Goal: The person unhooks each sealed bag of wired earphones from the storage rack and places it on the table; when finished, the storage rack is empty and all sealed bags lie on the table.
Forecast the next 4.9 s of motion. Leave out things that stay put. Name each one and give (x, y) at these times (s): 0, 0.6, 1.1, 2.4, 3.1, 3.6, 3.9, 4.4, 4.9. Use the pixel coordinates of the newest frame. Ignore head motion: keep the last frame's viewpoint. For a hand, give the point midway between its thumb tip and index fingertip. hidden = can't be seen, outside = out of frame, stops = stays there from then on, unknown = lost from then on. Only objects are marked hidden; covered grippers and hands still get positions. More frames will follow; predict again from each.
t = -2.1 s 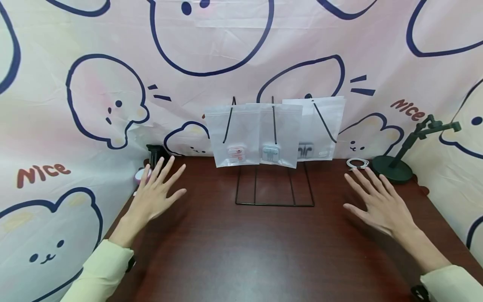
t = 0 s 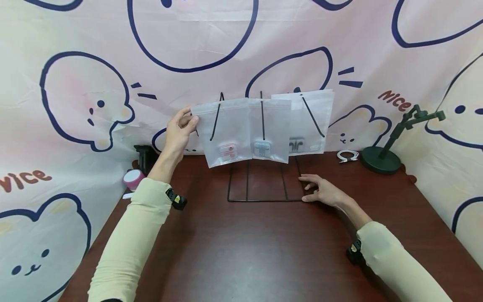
sealed bag of pink earphones: (223, 133) (221, 143) (220, 153) (200, 177) (190, 194) (195, 192) (197, 193) (204, 195) (208, 197)
left hand: (192, 113) (191, 119) (187, 128) (161, 146) (151, 166) (163, 162) (167, 163) (176, 166) (181, 171)

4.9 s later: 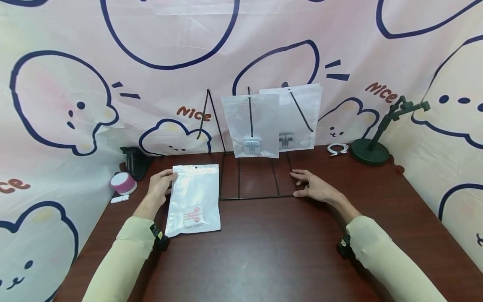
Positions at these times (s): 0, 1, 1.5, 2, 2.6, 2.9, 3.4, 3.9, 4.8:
sealed bag of blue earphones: (252, 126) (252, 126) (252, 126) (252, 126) (252, 126) (252, 126) (251, 132) (252, 146) (254, 171)
left hand: (171, 171) (169, 164) (176, 148) (195, 126) (216, 111) (224, 108) (227, 111) (226, 125) (221, 149)

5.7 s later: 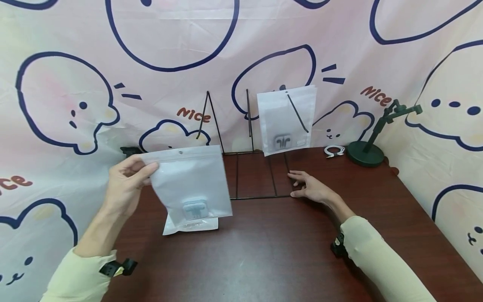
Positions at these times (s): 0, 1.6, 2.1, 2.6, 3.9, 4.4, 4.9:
sealed bag of blue earphones: (189, 184) hidden (127, 222) (134, 225) stops

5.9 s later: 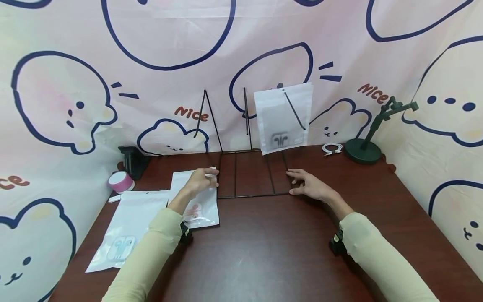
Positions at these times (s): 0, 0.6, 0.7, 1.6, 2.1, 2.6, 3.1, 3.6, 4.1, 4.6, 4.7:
sealed bag of black earphones: (284, 118) (284, 118) (284, 118) (284, 119) (283, 120) (286, 123) (295, 135) (305, 151) (315, 165) (333, 184) (336, 185)
right hand: (284, 180) (299, 148) (304, 139) (307, 98) (307, 97) (301, 103) (309, 106) (321, 120) (333, 134) (350, 152) (352, 152)

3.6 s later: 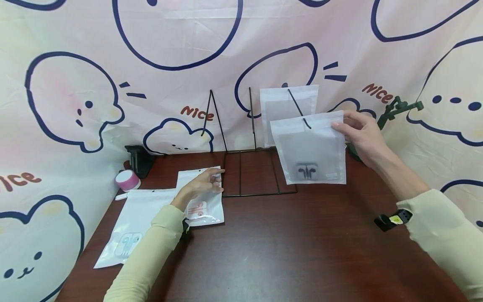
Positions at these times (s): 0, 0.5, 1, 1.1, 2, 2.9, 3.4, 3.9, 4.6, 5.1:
sealed bag of black earphones: (311, 149) (321, 163) (339, 182) (341, 184) (336, 190) (330, 193) stops
sealed bag of green earphones: (285, 107) (285, 107) (285, 107) (285, 107) (285, 107) (285, 107) (285, 107) (285, 107) (282, 117) (282, 117)
right hand: (326, 120) (339, 133) (355, 151) (357, 151) (344, 156) (339, 163) (336, 155) (326, 123) (307, 94) (302, 93)

